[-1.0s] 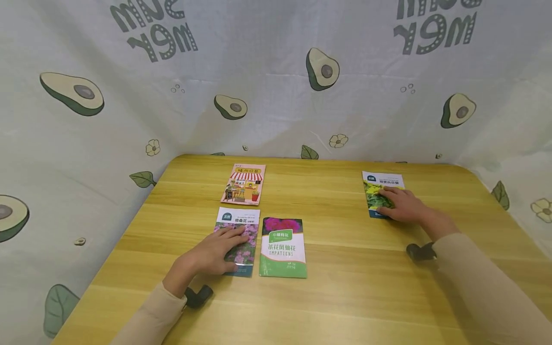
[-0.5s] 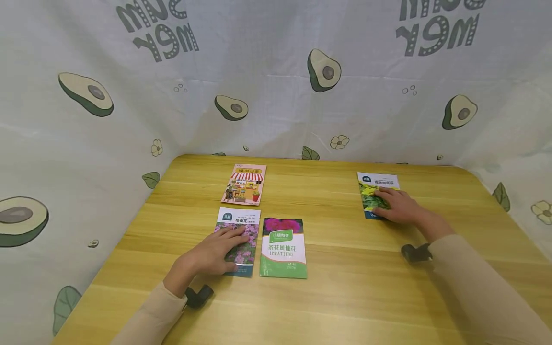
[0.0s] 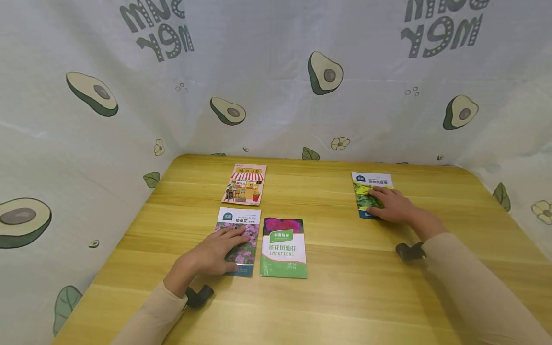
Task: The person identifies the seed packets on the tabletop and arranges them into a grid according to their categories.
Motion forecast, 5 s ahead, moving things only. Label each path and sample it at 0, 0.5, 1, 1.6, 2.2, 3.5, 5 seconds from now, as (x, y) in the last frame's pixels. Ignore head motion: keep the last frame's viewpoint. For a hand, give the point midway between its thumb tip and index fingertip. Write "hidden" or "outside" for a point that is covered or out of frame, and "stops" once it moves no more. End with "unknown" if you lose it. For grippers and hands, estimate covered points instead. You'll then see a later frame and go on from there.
seed packet with yellow flowers: (375, 196) (371, 195) (365, 197) (358, 197) (350, 196) (331, 196) hidden
right hand: (380, 202) (376, 202) (370, 203) (364, 202) (355, 202) (339, 202) unknown

